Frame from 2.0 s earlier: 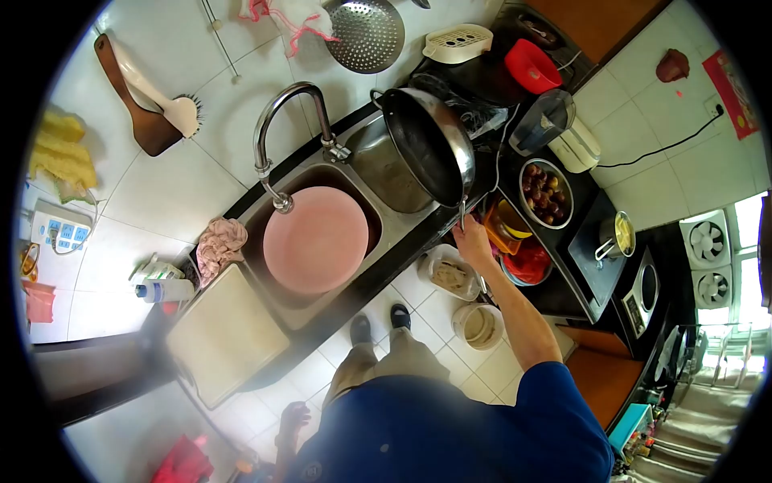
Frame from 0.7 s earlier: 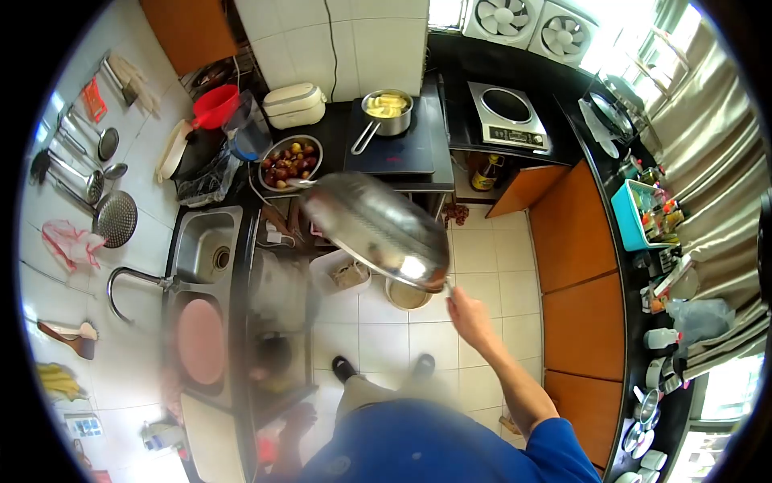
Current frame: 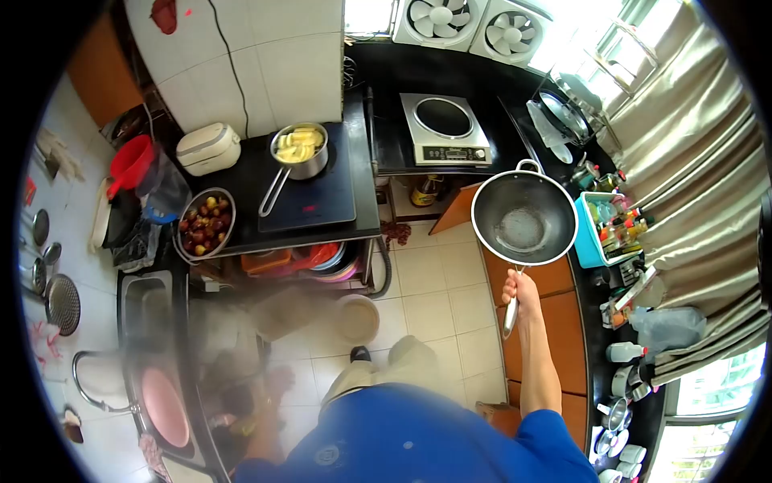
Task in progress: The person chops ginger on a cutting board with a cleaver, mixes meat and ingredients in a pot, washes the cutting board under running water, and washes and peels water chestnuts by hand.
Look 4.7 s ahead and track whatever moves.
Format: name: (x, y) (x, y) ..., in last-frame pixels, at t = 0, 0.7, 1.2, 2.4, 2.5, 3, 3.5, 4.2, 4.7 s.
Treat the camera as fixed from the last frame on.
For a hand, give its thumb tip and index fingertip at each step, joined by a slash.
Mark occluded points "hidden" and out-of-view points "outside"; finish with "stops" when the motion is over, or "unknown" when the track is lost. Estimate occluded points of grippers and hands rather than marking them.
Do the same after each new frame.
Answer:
black wok with steel handle: (523, 217) (459, 114) (450, 110) (445, 106) stops
left hand: (289, 373)/(290, 371) (328, 379)/(329, 378) (357, 373)/(353, 372) (254, 458)/(256, 455) (232, 460)/(237, 456) (168, 446)/(170, 443) (150, 418)/(151, 412) (148, 399)/(149, 394) (157, 403)/(159, 397)
right hand: (511, 270)/(513, 278) (465, 134)/(469, 140) (455, 130)/(459, 134) (316, 306)/(320, 308) (266, 331)/(269, 332) (122, 364)/(122, 360) (125, 373)/(128, 372) (143, 407)/(144, 406) (150, 411)/(154, 412)

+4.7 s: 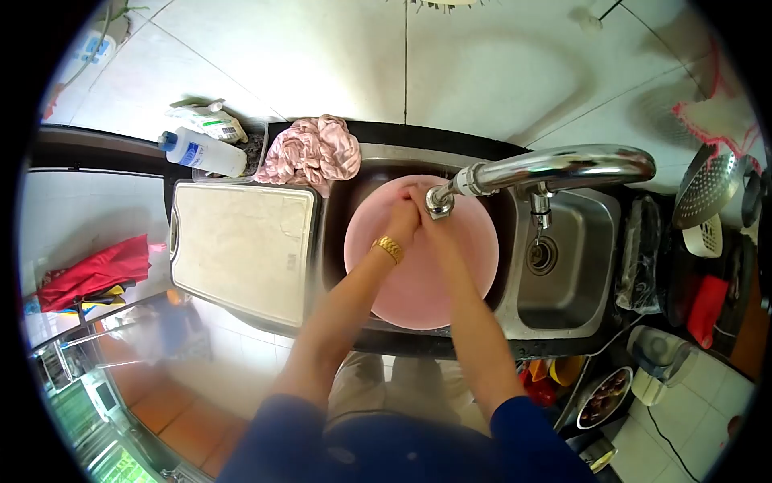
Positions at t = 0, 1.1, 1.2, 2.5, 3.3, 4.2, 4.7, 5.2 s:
cream cutting board with dark rim: (244, 251) (244, 251) (244, 251) (244, 251) (262, 296) (350, 277) (330, 298) (314, 281)
chrome gooseneck faucet with flexible spray head: (543, 167) (543, 167) (543, 167) (543, 167) (543, 167) (553, 151) (577, 214) (481, 187)
left hand: (417, 196)/(427, 203) (440, 213)/(443, 215) (439, 209)/(442, 216) (223, 231)/(223, 223) (205, 325)/(218, 322) (267, 309)/(273, 301) (258, 319)/(266, 308) (207, 284)/(220, 275)
right hand: (407, 196)/(404, 201) (423, 217)/(423, 223) (425, 215)/(425, 222) (434, 206)/(426, 203) (352, 258)/(363, 268) (411, 204)/(422, 189) (409, 242)/(405, 243) (439, 181)/(451, 170)

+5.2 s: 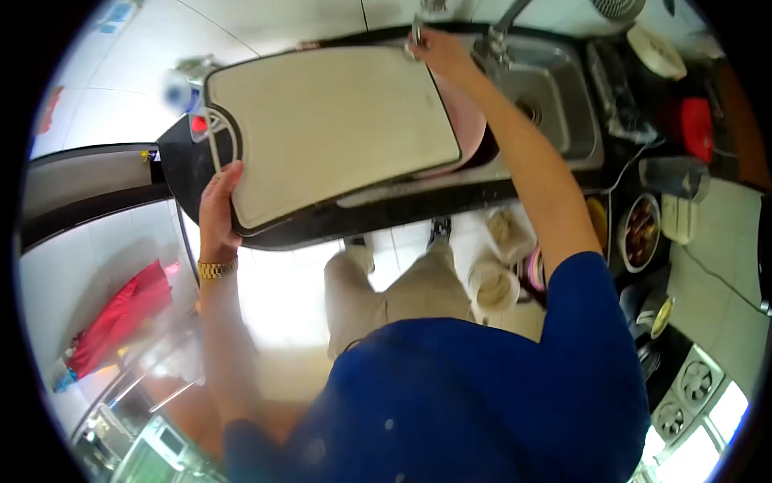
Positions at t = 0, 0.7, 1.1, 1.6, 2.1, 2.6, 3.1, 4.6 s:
cream cutting board with dark rim: (328, 133) (312, 149) (291, 173) (248, 187) (251, 178) (251, 178) (256, 184) (91, 203)
chrome gooseneck faucet with flexible spray head: (428, 6) outside stops
left hand: (230, 174)/(241, 167) (231, 219)/(241, 218) (230, 236)/(239, 230) (193, 231)/(196, 233) (193, 246)/(186, 240) (302, 202)/(298, 192) (195, 230)/(184, 235) (213, 218)/(212, 223)
right hand: (403, 34)/(410, 29) (411, 119)/(414, 108) (385, 147)/(392, 143) (322, 193)/(348, 187) (493, 60)/(494, 65) (491, 76)/(495, 66) (425, 166)/(423, 158) (69, 211)/(68, 185)

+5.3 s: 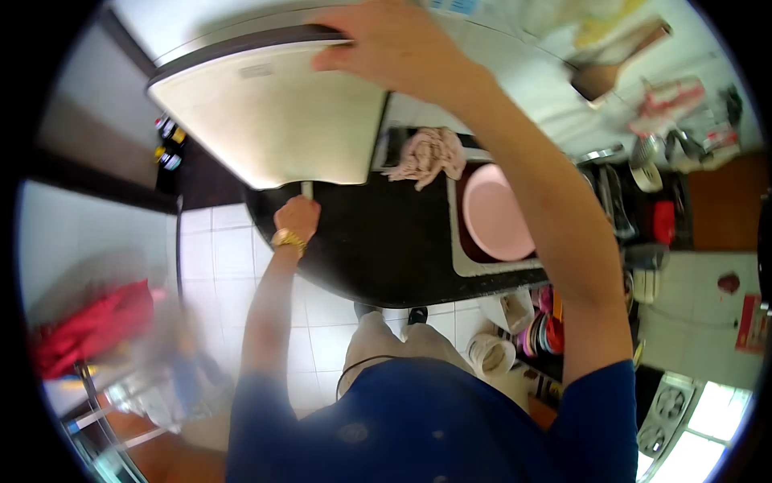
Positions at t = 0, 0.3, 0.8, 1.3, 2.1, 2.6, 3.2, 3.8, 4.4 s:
cream cutting board with dark rim: (277, 115) (349, 126) (345, 166) (579, 350) hidden hidden hidden hidden hidden
purple fig: hidden hidden hidden hidden hidden (631, 299) hidden hidden (568, 448)
left hand: (313, 201)/(305, 210) (318, 203)/(305, 206) (356, 230)/(341, 232) (568, 309)/(561, 307) (625, 305)/(630, 301) (629, 303)/(633, 299) (636, 309)/(635, 314) (588, 411)/(585, 418) (573, 447)/(569, 450)
right hand: (323, 60)/(318, 24) (433, 121)/(441, 84) (540, 339)/(546, 328) (507, 409)/(506, 408) (514, 422)/(510, 420) (521, 412)/(517, 412) (509, 442)/(505, 440) outside outside

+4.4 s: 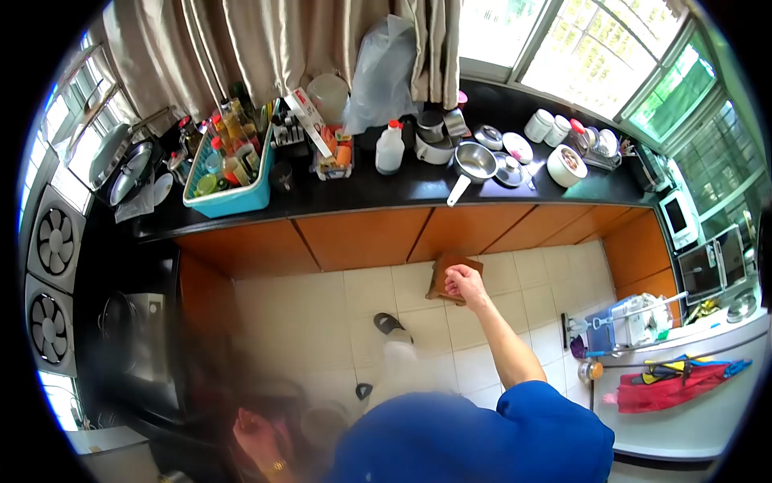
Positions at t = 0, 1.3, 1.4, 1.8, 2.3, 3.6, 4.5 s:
round clear plastic container: (327, 98) (327, 93) (330, 87) (333, 69) (279, 198) (290, 224) (418, 178)
squarish translucent plastic container: (327, 95) (327, 97) (328, 91) (327, 74) (278, 205) (270, 277) (325, 77)
purple fig: (247, 421) hidden hidden hidden (268, 241) hidden hidden
left hand: (236, 418)/(238, 410) (276, 320)/(281, 315) (279, 314)/(285, 309) (302, 216)/(308, 213) (266, 229)/(275, 232) (273, 289)/(270, 277) (311, 65)/(308, 62)
right hand: (449, 270)/(446, 272) (321, 88)/(334, 63) (324, 80)/(339, 61) (335, 53)/(336, 57) (292, 155)/(273, 168) (307, 187)/(273, 216) (446, 151)/(410, 160)

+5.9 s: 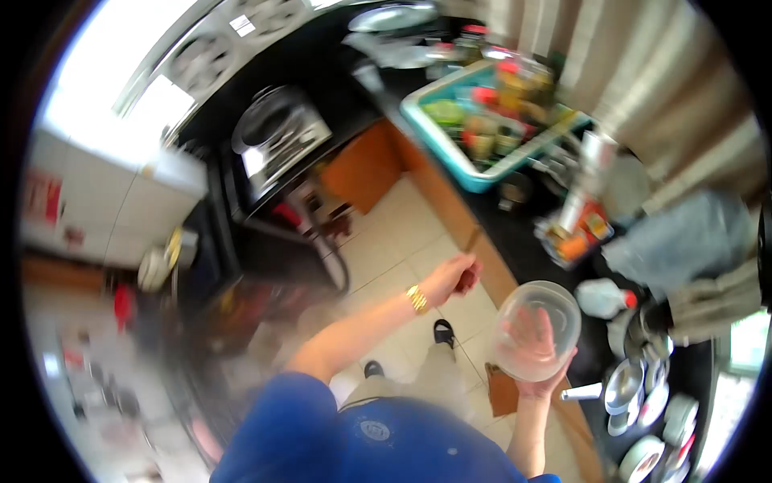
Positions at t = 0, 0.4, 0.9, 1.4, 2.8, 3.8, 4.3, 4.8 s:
round clear plastic container: (534, 331) (299, 319) (197, 385) (177, 381) (175, 373) stops
purple fig: (466, 279) hidden hidden hidden (175, 372) (170, 377) (170, 377) hidden
purple fig: hidden hidden hidden hidden hidden (159, 317) (158, 326) (165, 370)
purple fig: hidden hidden hidden hidden hidden (163, 323) (157, 330) (171, 376)
left hand: (472, 263)/(474, 274) (252, 400)/(254, 399) (211, 435)/(213, 430) (178, 394)/(180, 390) (175, 376)/(170, 369) (165, 331)/(163, 324) (160, 333)/(155, 329) (172, 379)/(169, 374)
right hand: (579, 351)/(539, 311) (312, 320)/(291, 302) (191, 371)/(194, 380) (172, 361)/(177, 362) (164, 365)/(163, 362) (157, 317)/(160, 314) (156, 324)/(158, 322) (168, 368)/(166, 366)

